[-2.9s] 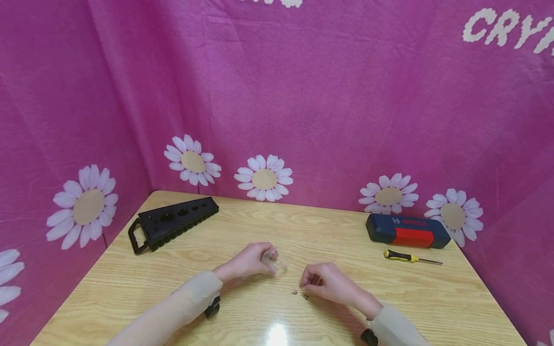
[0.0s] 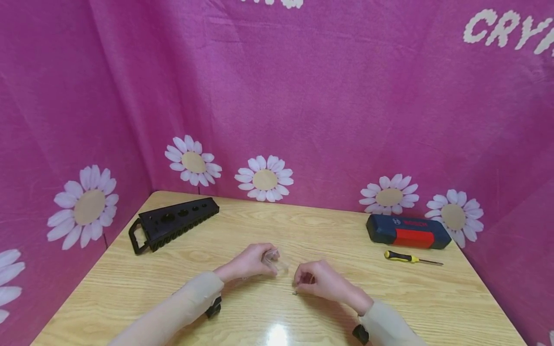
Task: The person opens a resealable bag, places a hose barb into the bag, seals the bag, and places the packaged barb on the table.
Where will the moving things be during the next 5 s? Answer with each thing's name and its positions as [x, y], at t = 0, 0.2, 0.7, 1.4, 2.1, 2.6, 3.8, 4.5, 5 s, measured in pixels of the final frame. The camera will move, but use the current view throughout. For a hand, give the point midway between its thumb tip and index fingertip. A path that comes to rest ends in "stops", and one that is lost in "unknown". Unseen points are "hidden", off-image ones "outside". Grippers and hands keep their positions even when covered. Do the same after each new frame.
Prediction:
clear resealable plastic bag: [274, 265] [274, 265] [274, 265] [272, 264] [270, 263] [272, 264] [269, 264] [260, 271] [260, 271]
small metal hose barb: [294, 293] [294, 293] [294, 292] [290, 263] [275, 259] hidden hidden hidden hidden
left hand: [282, 263] [282, 262] [282, 262] [282, 262] [282, 261] [282, 262] [283, 258] [277, 241] [276, 239]
right hand: [296, 282] [297, 287] [297, 286] [294, 259] [281, 256] [292, 261] [289, 259] [291, 256] [289, 254]

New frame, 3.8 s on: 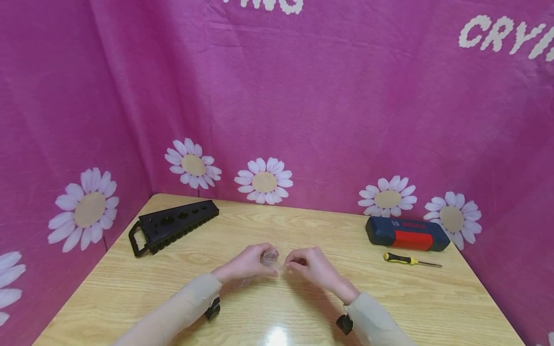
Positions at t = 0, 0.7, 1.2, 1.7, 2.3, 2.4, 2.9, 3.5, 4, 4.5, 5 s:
clear resealable plastic bag: [269, 266] [260, 273] [259, 273] [264, 272] [278, 264] stops
left hand: [283, 260] [277, 243] [275, 241] stops
right hand: [289, 261] [291, 258] [289, 256] [292, 253] [300, 238] [300, 236] [302, 237] [304, 241] [297, 240] [292, 240] [288, 240]

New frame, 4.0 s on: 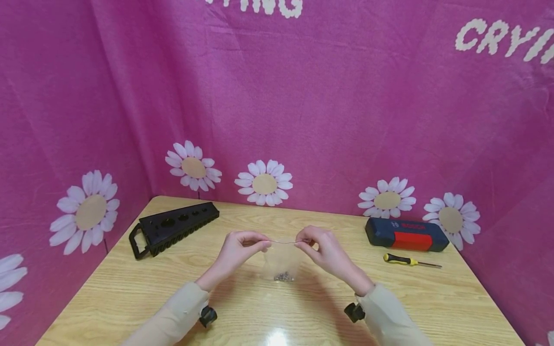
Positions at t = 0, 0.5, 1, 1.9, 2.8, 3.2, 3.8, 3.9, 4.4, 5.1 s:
right hand: [298, 241] [292, 241] [288, 241] [281, 241] [286, 242] [290, 241] [299, 243] [300, 243] [304, 246] [311, 250]

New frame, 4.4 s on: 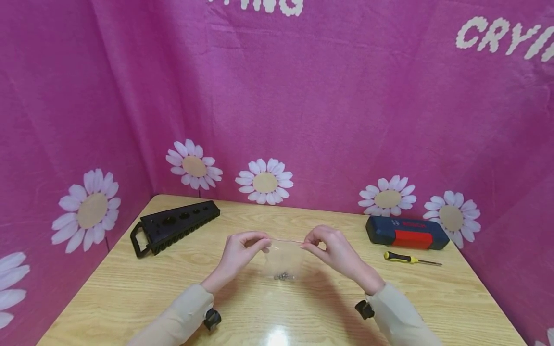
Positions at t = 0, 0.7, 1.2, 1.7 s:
clear resealable plastic bag: [283, 260] [289, 266] [296, 290] [295, 287]
left hand: [275, 237] [278, 242] [285, 262] [284, 251]
right hand: [305, 244] [312, 248] [323, 265] [317, 255]

